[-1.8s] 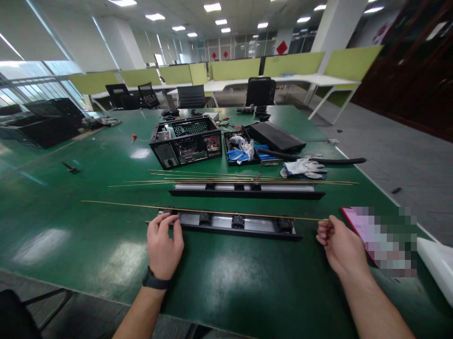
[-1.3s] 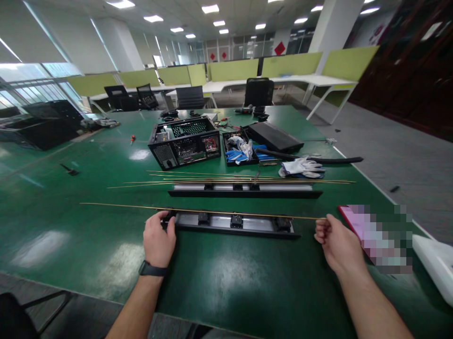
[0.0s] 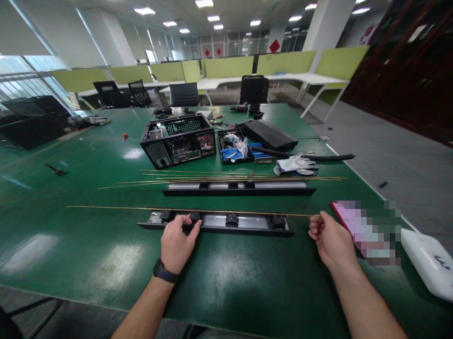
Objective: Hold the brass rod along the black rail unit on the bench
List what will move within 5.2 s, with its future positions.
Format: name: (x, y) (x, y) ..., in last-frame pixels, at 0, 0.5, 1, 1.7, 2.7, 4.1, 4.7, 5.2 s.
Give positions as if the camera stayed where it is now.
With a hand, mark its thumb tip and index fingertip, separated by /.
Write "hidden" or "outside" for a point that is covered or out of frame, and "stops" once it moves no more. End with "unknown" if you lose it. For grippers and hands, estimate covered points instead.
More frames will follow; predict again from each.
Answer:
long thin brass rod: (196, 211) (196, 210) (194, 210) (193, 210) (191, 210) (192, 210) (170, 210) (174, 210)
left hand: (198, 221)/(190, 224) (223, 240)/(221, 232) (237, 225)/(233, 210) (232, 223)/(227, 211) stops
right hand: (317, 210)/(314, 218) (317, 210)/(314, 218) (318, 209)/(315, 218) (317, 209)/(313, 219) (309, 208)/(308, 217) (319, 207)/(320, 218) (288, 208)/(286, 220) (302, 207)/(299, 219)

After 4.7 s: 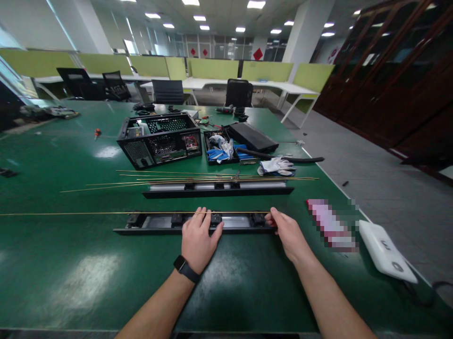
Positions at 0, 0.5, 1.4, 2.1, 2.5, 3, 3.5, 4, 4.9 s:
long thin brass rod: (152, 213) (157, 213) hidden (189, 213) (191, 214) stops
right hand: (270, 206)/(268, 218) (282, 205)/(280, 216) unknown

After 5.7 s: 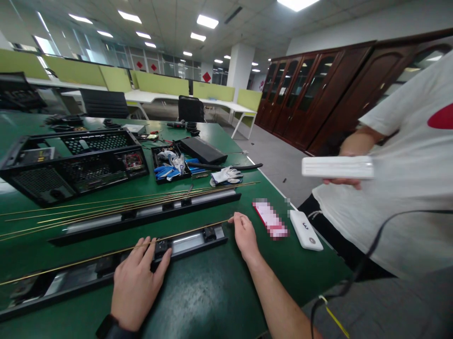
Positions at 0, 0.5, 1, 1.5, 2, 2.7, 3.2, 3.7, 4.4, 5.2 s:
long thin brass rod: (131, 249) (111, 253) (100, 256) (87, 259) (136, 244) (89, 258) (134, 245) (93, 257) (90, 259) (101, 254)
right hand: (236, 214)/(228, 223) (245, 210)/(241, 215) unknown

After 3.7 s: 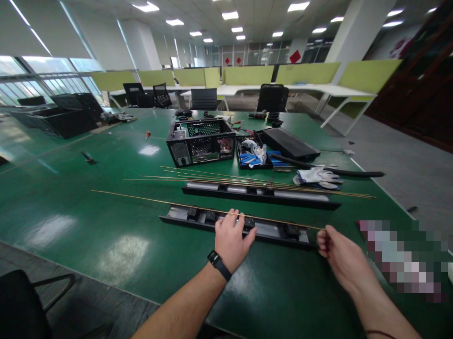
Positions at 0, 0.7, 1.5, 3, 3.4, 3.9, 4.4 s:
long thin brass rod: (200, 208) (198, 209) (203, 209) (216, 211) (198, 208) stops
right hand: (323, 224)/(320, 234) (323, 223)/(317, 232) (331, 226)/(327, 235) (359, 229)/(357, 238) (319, 223)/(316, 234) (317, 222)/(312, 232) (317, 222)/(312, 232)

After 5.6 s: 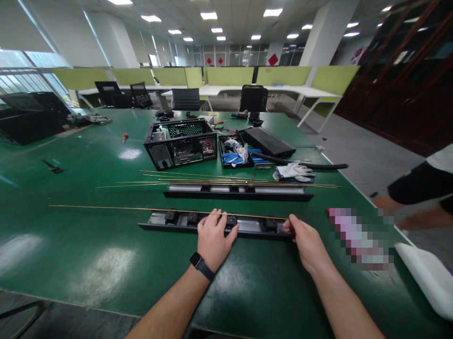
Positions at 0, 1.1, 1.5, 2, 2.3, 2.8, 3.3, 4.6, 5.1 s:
long thin brass rod: (178, 211) (199, 211) (206, 213) (204, 213) (204, 213) (203, 212) (202, 212) (204, 212) (207, 212)
right hand: (290, 214)/(285, 225) (323, 212)/(322, 222) (338, 215)/(332, 222) (292, 216)/(290, 222) (292, 215)/(290, 221) (293, 215)/(289, 221) (295, 214)/(289, 220) (302, 214)/(304, 221) (299, 214)/(297, 220)

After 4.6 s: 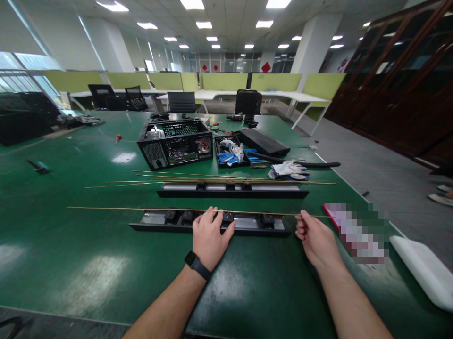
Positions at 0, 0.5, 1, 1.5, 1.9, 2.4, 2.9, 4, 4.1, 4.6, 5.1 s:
long thin brass rod: (200, 211) (202, 210) (202, 211) (213, 211) (218, 211) stops
right hand: (298, 209)/(300, 217) (295, 209)/(293, 216) (282, 212)/(281, 218) (293, 210)/(294, 217) (299, 211)/(300, 217) stops

